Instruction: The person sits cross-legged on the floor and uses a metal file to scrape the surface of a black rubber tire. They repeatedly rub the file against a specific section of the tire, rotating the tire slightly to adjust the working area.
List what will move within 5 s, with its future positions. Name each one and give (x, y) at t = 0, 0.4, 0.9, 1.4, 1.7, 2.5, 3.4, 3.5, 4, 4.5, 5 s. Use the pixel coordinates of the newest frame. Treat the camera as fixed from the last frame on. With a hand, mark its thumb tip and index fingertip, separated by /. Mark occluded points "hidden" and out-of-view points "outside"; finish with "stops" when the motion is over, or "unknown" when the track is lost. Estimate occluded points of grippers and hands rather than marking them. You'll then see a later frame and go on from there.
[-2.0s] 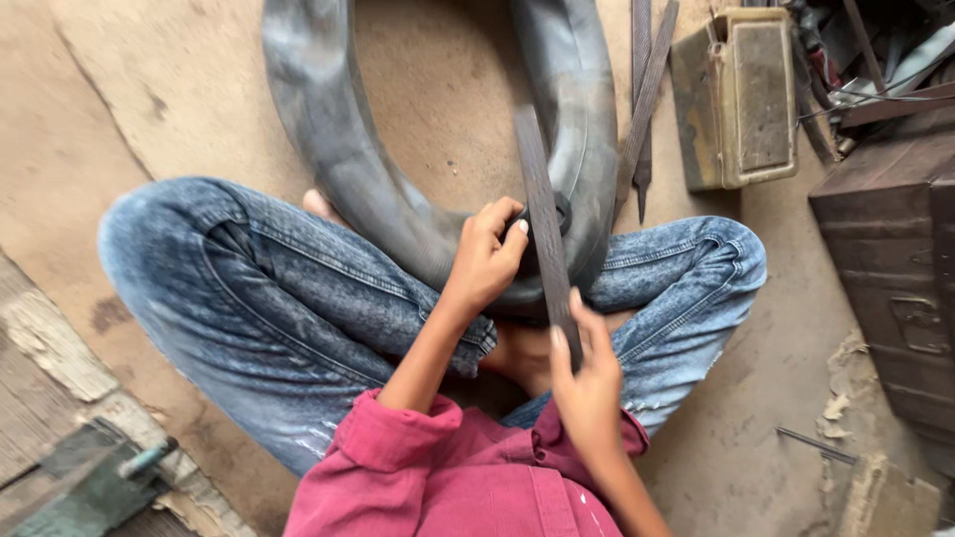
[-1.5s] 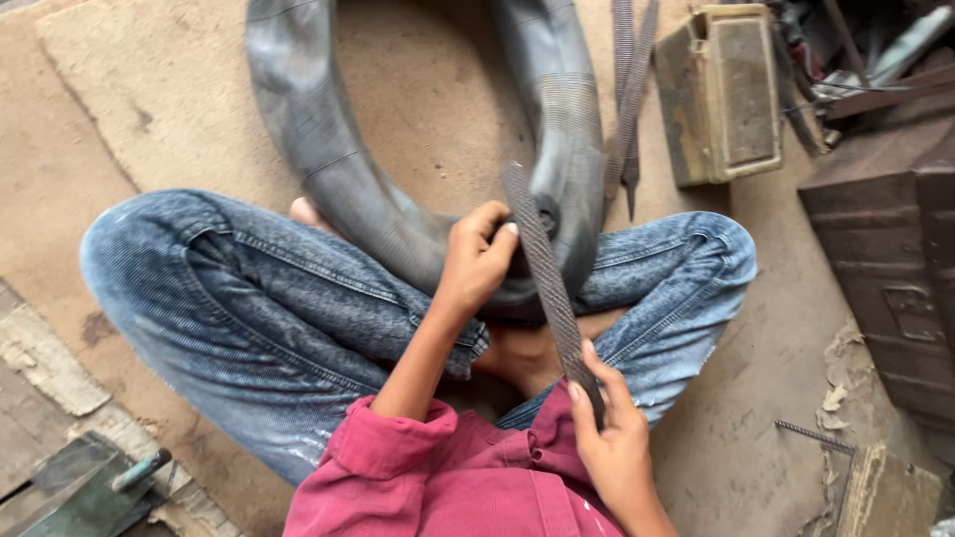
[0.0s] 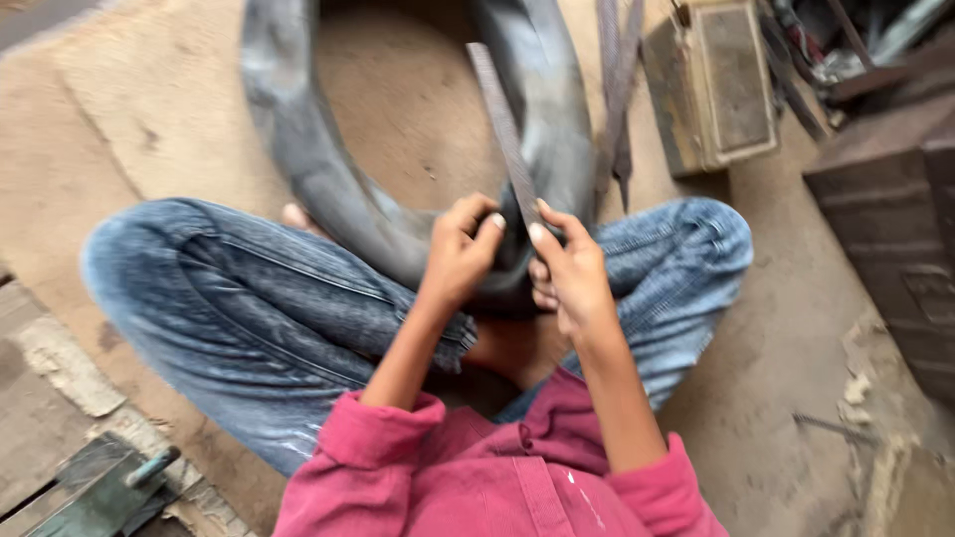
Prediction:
long metal file: (507, 146) (526, 248) (531, 269) (529, 221) (527, 194) (531, 172) (555, 300) (538, 233) (555, 293) (542, 267) (535, 205)
right hand: (534, 246)/(536, 220) (554, 353)/(562, 322) (563, 341)/(567, 317) (560, 330)/(561, 294) (552, 296)/(559, 268) (561, 280)/(558, 248) (584, 399)/(591, 361) (564, 333)/(571, 305) (575, 380)/(583, 344) (577, 376)/(586, 336) (557, 320)/(564, 285)

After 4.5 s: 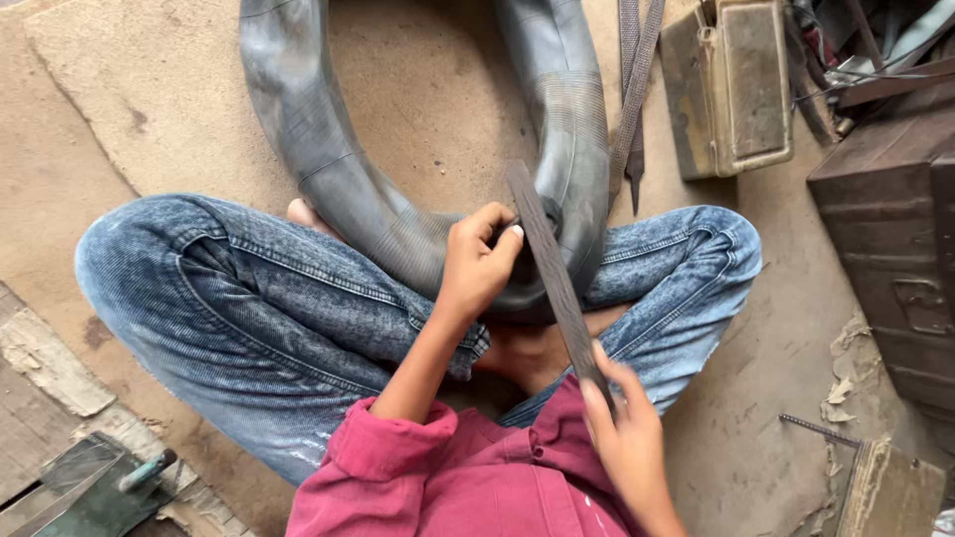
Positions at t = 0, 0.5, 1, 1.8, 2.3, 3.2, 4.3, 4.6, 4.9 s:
long metal file: (554, 276) (550, 212) (553, 158) (543, 193) (536, 138) (553, 302) (544, 238) (549, 255) (562, 184)
right hand: (583, 389)/(594, 348) (567, 332)/(575, 296) (569, 283)/(575, 259) (569, 328)/(573, 290) (565, 234)/(564, 203) (569, 402)/(586, 361) (561, 347)/(574, 309) (569, 363)/(581, 327) (565, 307)/(582, 267)

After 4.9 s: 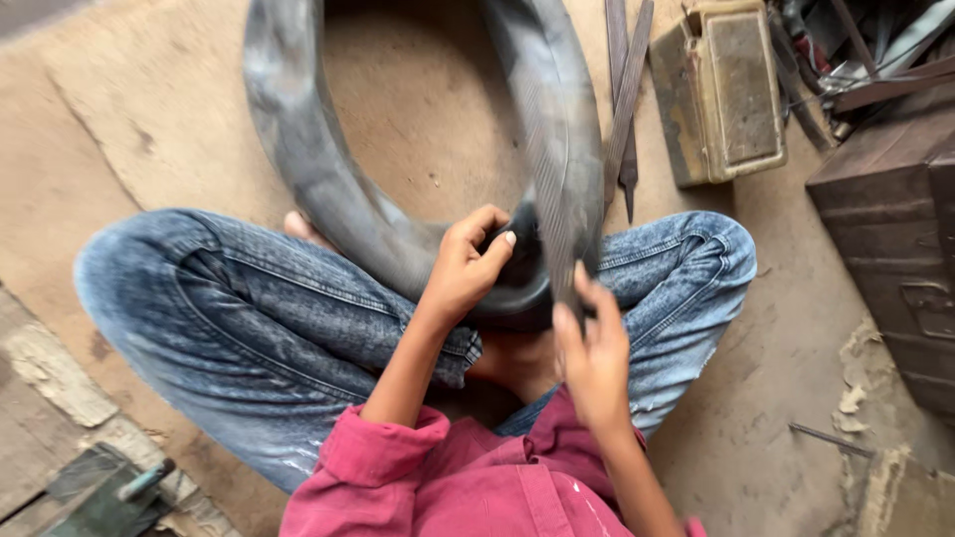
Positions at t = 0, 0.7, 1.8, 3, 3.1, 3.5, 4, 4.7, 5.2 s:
long metal file: (552, 194) (534, 242) (515, 160) (519, 161) (528, 165) (539, 196) (568, 335) (558, 261) (566, 308)
right hand: (558, 316)/(575, 276) (550, 359)/(564, 322) (544, 281)/(554, 245) (551, 281)/(559, 249) (554, 284)/(562, 251) (558, 302)/(572, 267) (588, 428)/(602, 389) (582, 372)/(594, 338) (578, 416)/(594, 377)

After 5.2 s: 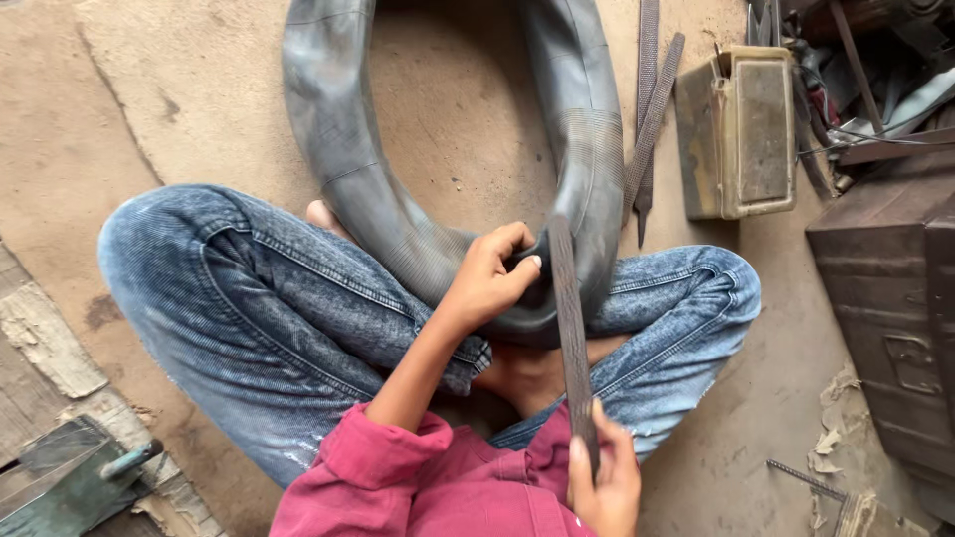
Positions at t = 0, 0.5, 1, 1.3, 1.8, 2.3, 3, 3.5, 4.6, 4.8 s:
long metal file: (571, 328) (567, 223) (562, 177) (561, 315) (566, 318) (573, 240) (555, 325) (562, 294) (576, 247) (575, 320)
right hand: (575, 437)/(593, 400) (564, 342)/(578, 312) (567, 300)/(579, 268) (563, 421)/(577, 388) (582, 424)/(599, 389) (574, 362)/(587, 323) (565, 422)/(574, 382) (573, 415)/(581, 374) (580, 365)/(584, 333) (586, 430)/(599, 394)

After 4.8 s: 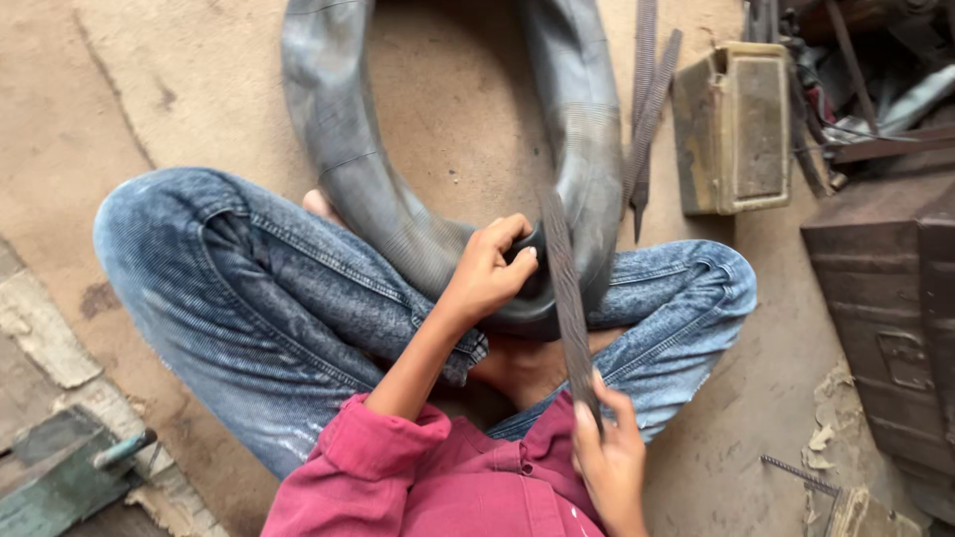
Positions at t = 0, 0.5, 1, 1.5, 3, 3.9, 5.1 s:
black rubber tire inner tube: (422, 242) (426, 252) (414, 253) (416, 252) (439, 253) (418, 247) (427, 249)
long metal file: (569, 306) (561, 313) (554, 290) (572, 243) (571, 234) (559, 160) (586, 161)
left hand: (531, 252)/(521, 244) (530, 257)/(526, 252) (525, 247)/(527, 249) (532, 267)/(531, 253) (543, 266)/(543, 242) (527, 252)/(538, 232) (530, 265)/(546, 235)
right hand: (578, 413)/(591, 379) (569, 412)/(579, 378) (562, 405)/(575, 370) (576, 360)/(584, 327) (575, 338)/(584, 311) (575, 260)/(583, 229) (585, 254)/(595, 227)

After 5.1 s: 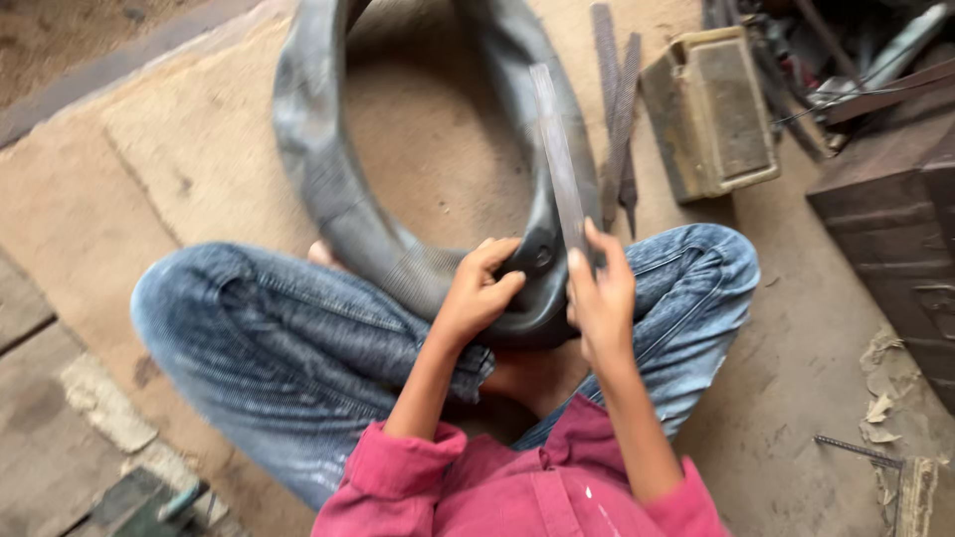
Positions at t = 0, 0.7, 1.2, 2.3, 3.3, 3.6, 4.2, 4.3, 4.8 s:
black rubber tire inner tube: (418, 276) (413, 276) (427, 272) (377, 267) (397, 232) (423, 212) (432, 236) stops
long metal file: (560, 169) (542, 205) (739, 295) (602, 282) (465, 77) (548, 105) (617, 155) (583, 238) (558, 336)
left hand: (520, 278)/(532, 246) (533, 275)/(528, 261) (552, 256)/(550, 243) (462, 324)/(480, 304) (457, 271)/(423, 248) (451, 264)/(456, 234) (469, 292)/(463, 250) (466, 290)/(461, 249) (469, 291)/(469, 253)
right hand: (572, 259)/(581, 231) (577, 319)/(582, 282) (689, 419)/(661, 415) (625, 398)/(616, 398) (486, 176)/(495, 169) (531, 204)/(538, 213) (613, 305)/(588, 301) (589, 364)/(574, 371) (592, 431)/(576, 453)

